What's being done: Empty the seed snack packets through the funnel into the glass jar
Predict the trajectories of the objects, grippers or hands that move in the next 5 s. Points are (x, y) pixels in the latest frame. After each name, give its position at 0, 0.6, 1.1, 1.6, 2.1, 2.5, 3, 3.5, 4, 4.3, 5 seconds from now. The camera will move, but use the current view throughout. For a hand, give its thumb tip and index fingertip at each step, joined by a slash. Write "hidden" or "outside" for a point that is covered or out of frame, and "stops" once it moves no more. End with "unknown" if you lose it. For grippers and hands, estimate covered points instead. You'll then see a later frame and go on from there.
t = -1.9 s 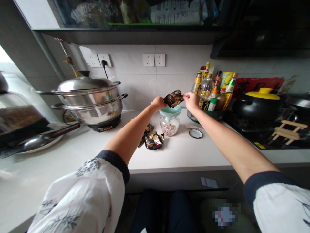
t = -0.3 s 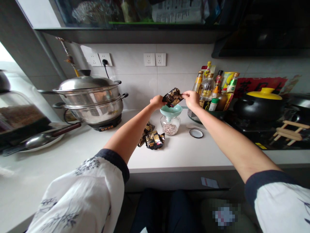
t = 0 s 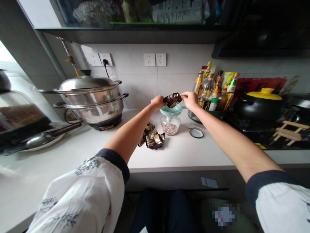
right hand: (182, 96)/(179, 96) (183, 95)/(181, 95) (172, 103)/(177, 101) (172, 101)/(175, 102) (173, 103)/(176, 100) (173, 102)/(175, 100) (174, 101)/(178, 99) (175, 101)/(178, 99) (176, 99)/(178, 99) stops

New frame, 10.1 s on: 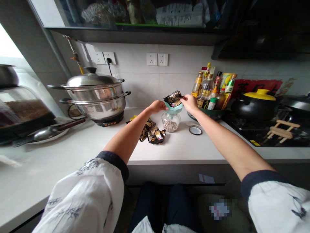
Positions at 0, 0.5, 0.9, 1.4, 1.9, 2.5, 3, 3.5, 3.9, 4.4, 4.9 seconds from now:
black and gold snack packet: (173, 99) (174, 98) (174, 100) (178, 94) (183, 93) (164, 129) (162, 135) (162, 137) stops
pile of empty black snack wrappers: (156, 135) (156, 135) (156, 135) (156, 135) (156, 135) (156, 135) (160, 140) stops
left hand: (169, 109)/(165, 110) (169, 109)/(165, 110) (168, 109)/(166, 109) (162, 106)/(160, 105) (145, 123)/(146, 124) (147, 134)/(147, 132) (152, 138)/(155, 134) (136, 133)/(135, 130) (137, 134)/(137, 134) (136, 133)/(136, 132) (140, 124)/(140, 124)
right hand: (181, 99)/(182, 101) (181, 97)/(180, 95) (182, 98)/(180, 97) (185, 97)/(183, 95) (185, 98)/(189, 95) (166, 131)/(171, 128) (167, 131)/(172, 128) (168, 132)/(171, 129) (166, 133)/(168, 131) (164, 134)/(165, 132) (166, 132)/(165, 130)

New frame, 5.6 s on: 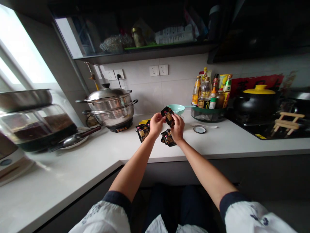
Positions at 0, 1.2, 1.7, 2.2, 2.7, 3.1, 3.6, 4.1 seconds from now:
black and gold snack packet: (168, 116) (184, 99) (182, 98) stops
left hand: (166, 116)/(164, 116) (176, 95)/(176, 96) (174, 96)/(174, 98) (173, 99)/(173, 101) (171, 100)/(172, 102) (167, 103)/(167, 102) (167, 108)/(166, 105) (167, 108)/(166, 106)
right hand: (173, 123)/(171, 115) (183, 100)/(185, 101) (182, 98)/(183, 98) stops

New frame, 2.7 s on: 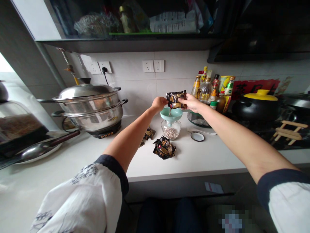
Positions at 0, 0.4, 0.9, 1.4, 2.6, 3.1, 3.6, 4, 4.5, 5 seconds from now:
left hand: (168, 102)/(168, 104) (162, 106)/(162, 105) (162, 111)/(161, 108) (162, 112)/(161, 109) (165, 114)/(165, 115) stops
right hand: (177, 100)/(180, 97) (177, 101)/(180, 98) (177, 102)/(181, 99) (177, 101)/(181, 99) (179, 103)/(184, 102) stops

